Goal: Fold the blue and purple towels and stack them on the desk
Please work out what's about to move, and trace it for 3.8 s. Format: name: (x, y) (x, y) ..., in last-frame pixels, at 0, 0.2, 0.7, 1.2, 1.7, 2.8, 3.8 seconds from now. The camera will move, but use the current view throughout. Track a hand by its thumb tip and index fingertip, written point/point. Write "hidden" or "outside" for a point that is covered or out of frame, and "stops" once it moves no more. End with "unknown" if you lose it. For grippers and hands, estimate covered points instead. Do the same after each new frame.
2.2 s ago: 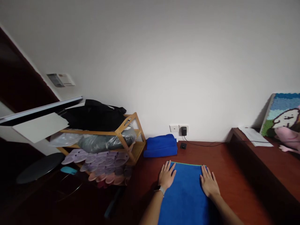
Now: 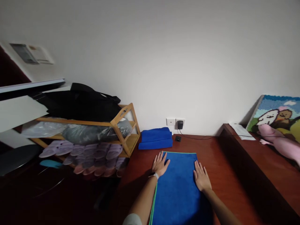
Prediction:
left hand: (168, 159)/(166, 152) (176, 162)/(173, 154) (169, 181)/(166, 170) (167, 181)/(164, 170) (199, 195)/(196, 181) (188, 205)/(185, 188) (138, 182)/(138, 172)
right hand: (194, 171)/(195, 163) (194, 171)/(195, 162) (194, 171)/(195, 162) (196, 189)/(198, 177) (197, 191)/(197, 179) (198, 212)/(200, 197) (181, 192)/(179, 179)

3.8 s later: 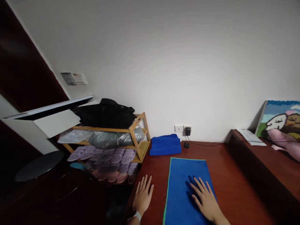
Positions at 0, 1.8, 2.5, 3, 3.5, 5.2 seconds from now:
blue towel with green trim: (189, 191) (216, 158) stops
purplish-blue towel: (165, 146) (165, 146) (165, 149) (171, 165) (180, 190) outside
left hand: (152, 185)/(151, 176) (149, 186)/(150, 176) (149, 188)/(150, 177) (149, 187)/(151, 176) (162, 207)/(164, 206) (129, 208)/(131, 199)
right hand: (193, 195)/(190, 183) (205, 154)/(209, 149) (173, 158)/(171, 152) unknown

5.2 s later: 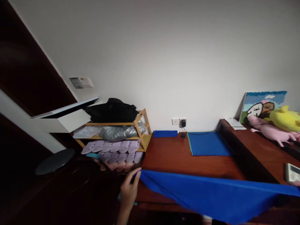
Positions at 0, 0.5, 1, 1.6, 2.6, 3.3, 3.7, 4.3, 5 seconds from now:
purplish-blue towel: (220, 197) (214, 188) (198, 196) (193, 181) (188, 176) stops
left hand: (139, 170)/(140, 168) (128, 168)/(128, 165) (130, 168)/(129, 167) (159, 166)/(159, 160) (156, 162)/(155, 156) (156, 162)/(155, 155) (155, 161)/(154, 155) (154, 160)/(153, 154) (158, 162)/(158, 156)

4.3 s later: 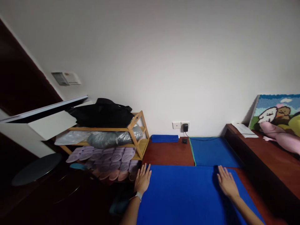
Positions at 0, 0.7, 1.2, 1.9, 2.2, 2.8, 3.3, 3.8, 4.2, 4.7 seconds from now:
left hand: (151, 172)/(151, 164) (157, 175)/(156, 167) (156, 174)/(155, 167) (151, 202)/(151, 189) (150, 201)/(150, 188) (142, 201)/(144, 189) (155, 173)/(155, 165) stops
right hand: (216, 175)/(216, 167) (215, 177)/(216, 169) (229, 177)/(230, 169) (159, 200)/(162, 185) (201, 203)/(202, 189) (239, 205)/(239, 192) (188, 177)/(188, 168) (224, 176)/(223, 167) (225, 177)/(224, 168) (197, 175)/(196, 166)

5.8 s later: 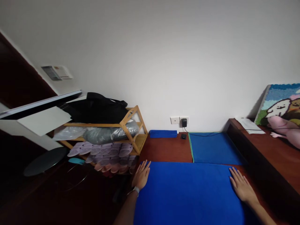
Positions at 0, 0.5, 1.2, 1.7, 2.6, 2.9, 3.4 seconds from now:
left hand: (149, 168)/(150, 161) (149, 170)/(150, 162) (149, 168)/(150, 161) (149, 170)/(150, 162) (149, 167)/(150, 161) (150, 188)/(153, 177) (142, 210)/(145, 195)
right hand: (231, 179)/(231, 170) (173, 176)/(174, 165) (230, 178)/(231, 168) (206, 175)/(207, 166) (228, 181)/(229, 171) (188, 204)/(188, 187) (194, 207)/(194, 190)

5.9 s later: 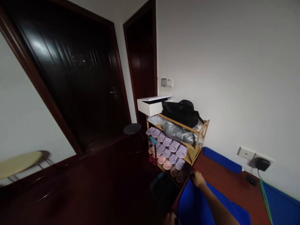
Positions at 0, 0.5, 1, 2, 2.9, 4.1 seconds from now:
purplish-blue towel: (209, 206) (208, 208) (211, 216) outside hidden hidden
right hand: (194, 176)/(190, 174) (197, 177)/(194, 175) (209, 183)/(207, 182) unknown

